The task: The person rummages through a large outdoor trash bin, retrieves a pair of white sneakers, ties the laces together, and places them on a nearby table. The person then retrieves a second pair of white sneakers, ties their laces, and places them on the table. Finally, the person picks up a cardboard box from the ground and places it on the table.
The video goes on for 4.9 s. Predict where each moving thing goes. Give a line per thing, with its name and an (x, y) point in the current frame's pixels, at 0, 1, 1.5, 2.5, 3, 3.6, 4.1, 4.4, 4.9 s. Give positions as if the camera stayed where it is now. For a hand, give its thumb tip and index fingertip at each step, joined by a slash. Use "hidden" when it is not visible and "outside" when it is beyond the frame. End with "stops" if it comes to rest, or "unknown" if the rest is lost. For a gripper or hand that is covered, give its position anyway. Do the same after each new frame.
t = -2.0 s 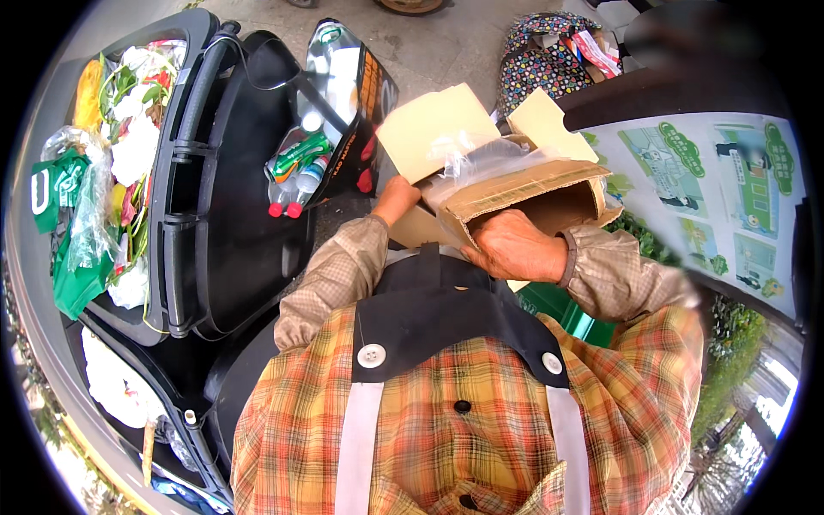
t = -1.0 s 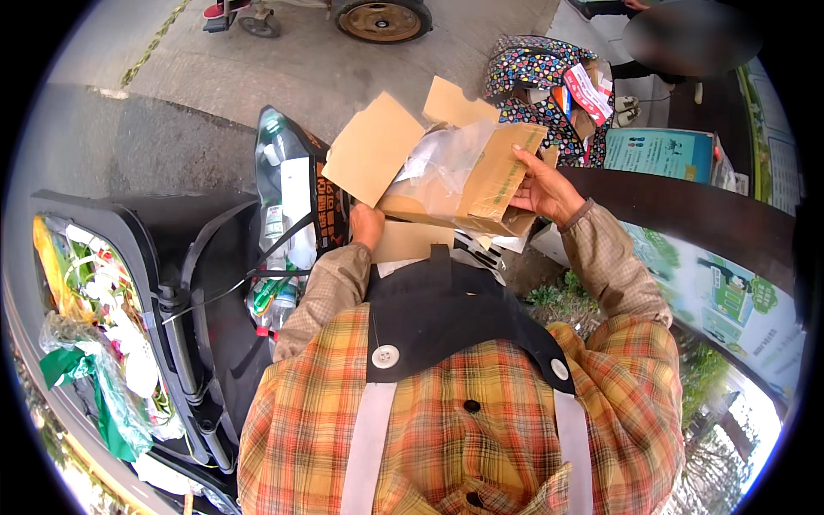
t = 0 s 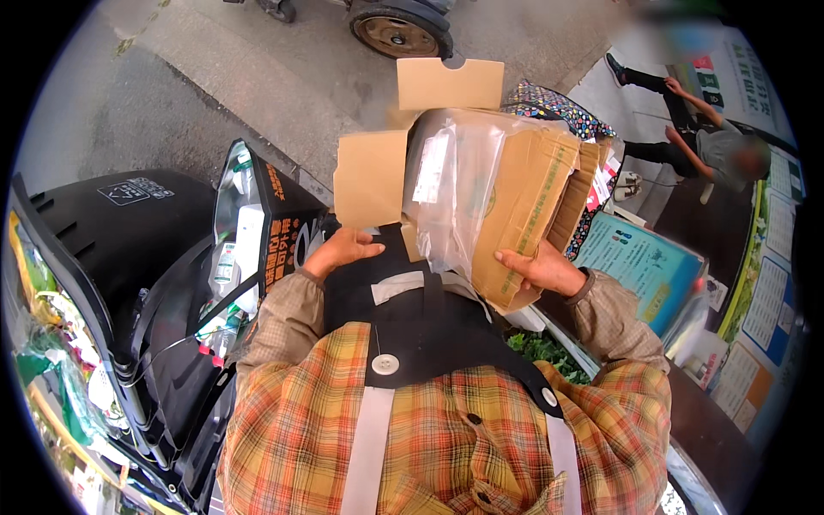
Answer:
cardboard rice box with green print: (525, 212) (412, 199) (358, 133) (315, 46) (266, 81) (120, 121) (440, 191) (321, 245) (254, 230)
plain cardboard box with open flaps: (409, 161) (355, 209) (326, 236) stops
clear plastic bag: (451, 187) (301, 202) (188, 218) (56, 380) (61, 418) (76, 428) stops
left hand: (379, 230)/(377, 225) (265, 116)/(259, 110) (114, 195)/(114, 196) (98, 378)/(82, 384) (82, 404)/(84, 400) (131, 323)/(83, 248) (146, 434)/(185, 105) outside/(487, 7) (75, 117)/(125, 95)
right hand: (500, 252)/(496, 246) (433, 288)/(403, 253) (736, 334)/(748, 225) (605, 101)/(528, 36) (471, 124)/(438, 59) (382, 150)/(355, 142) (357, 184)/(352, 176) (349, 189)/(351, 180) (436, 242)/(428, 234)

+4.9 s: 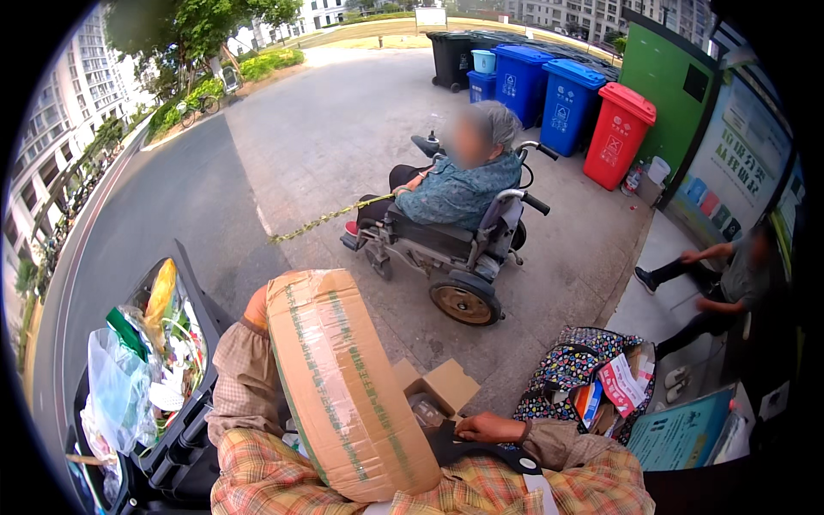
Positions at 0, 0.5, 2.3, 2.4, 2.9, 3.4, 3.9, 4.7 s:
cardboard rice box with green print: (345, 384) (380, 368) (390, 391) (397, 386) (397, 399) (395, 384) (371, 397) (402, 411)
small cutter blade: hidden hidden (507, 326) (475, 321) (405, 326) (454, 369) (489, 399) (452, 365)
left hand: (282, 275)/(305, 285) (321, 289)/(340, 291) (355, 329)/(362, 319) (368, 321)/(372, 319) (361, 341)/(375, 318) (376, 324)/(383, 313) (341, 334)/(351, 341) (397, 380)/(410, 381)
right hand: (458, 436)/(455, 434) (463, 421)/(459, 421) (510, 335)/(504, 335) (481, 326)/(476, 332) (413, 325)/(421, 328) (460, 400)/(464, 396) (494, 410)/(494, 418) (459, 366)/(457, 379)

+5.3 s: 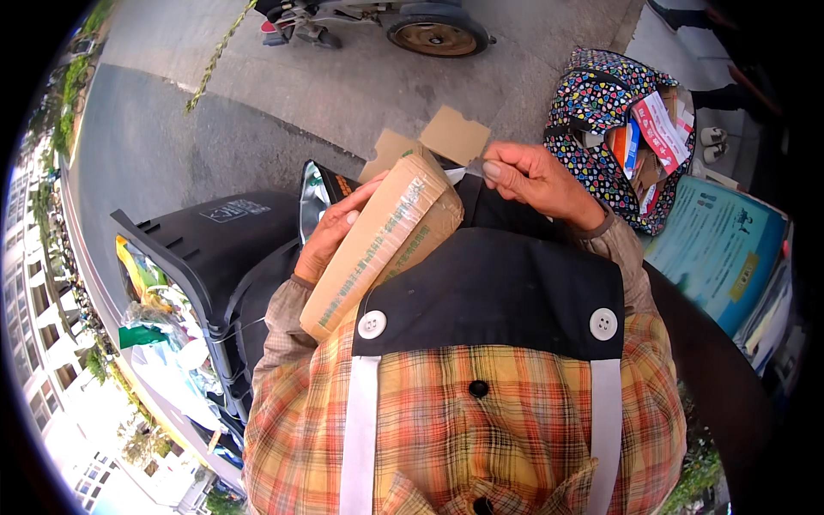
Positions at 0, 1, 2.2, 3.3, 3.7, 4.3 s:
cardboard rice box with green print: (384, 247) (383, 242) (354, 169) (397, 207) (394, 201) (402, 219)
small cutter blade: (474, 167) hidden (412, 97) (441, 181) (450, 201) (382, 47)
left hand: (357, 214)/(389, 188) (367, 201)/(394, 181) (334, 178)/(318, 134) (377, 235)/(375, 184) (366, 220)/(384, 181) (369, 200)/(382, 166)
right hand: (483, 177)/(495, 194) (440, 185)/(426, 152) (415, 122)/(420, 129) (443, 182)/(461, 200) (455, 206)/(470, 213) (397, 54)/(406, 67)

